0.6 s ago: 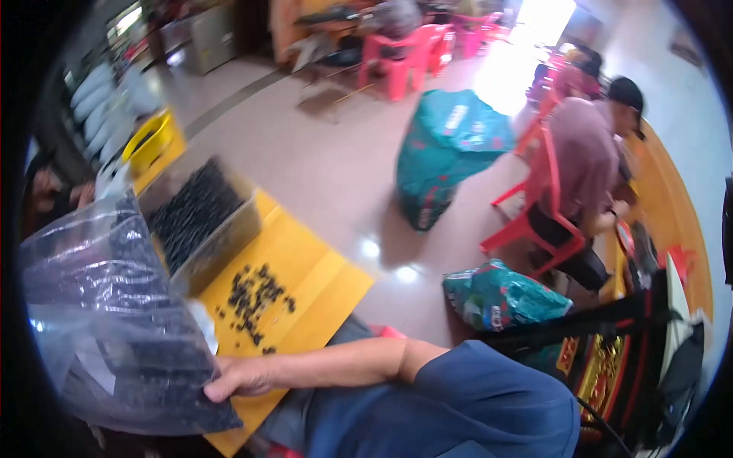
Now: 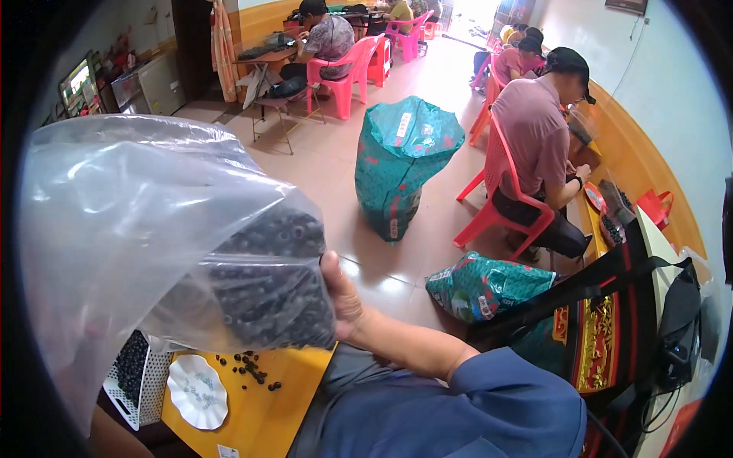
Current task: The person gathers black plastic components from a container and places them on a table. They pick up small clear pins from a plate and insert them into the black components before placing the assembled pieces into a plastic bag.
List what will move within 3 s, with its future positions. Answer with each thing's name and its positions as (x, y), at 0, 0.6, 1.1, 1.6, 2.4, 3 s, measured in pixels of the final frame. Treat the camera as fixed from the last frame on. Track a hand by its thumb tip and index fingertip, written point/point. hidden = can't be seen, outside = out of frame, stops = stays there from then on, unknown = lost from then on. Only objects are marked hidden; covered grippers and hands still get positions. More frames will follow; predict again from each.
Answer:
clear plastic bag of black components: (189, 246) (232, 205) (259, 185) (262, 194) (291, 203) (328, 249)
right hand: (327, 258)/(267, 264) (347, 231)/(311, 233) (348, 229)/(332, 203) (349, 206)/(327, 210) (353, 209)/(335, 215) (335, 220)/(329, 218)

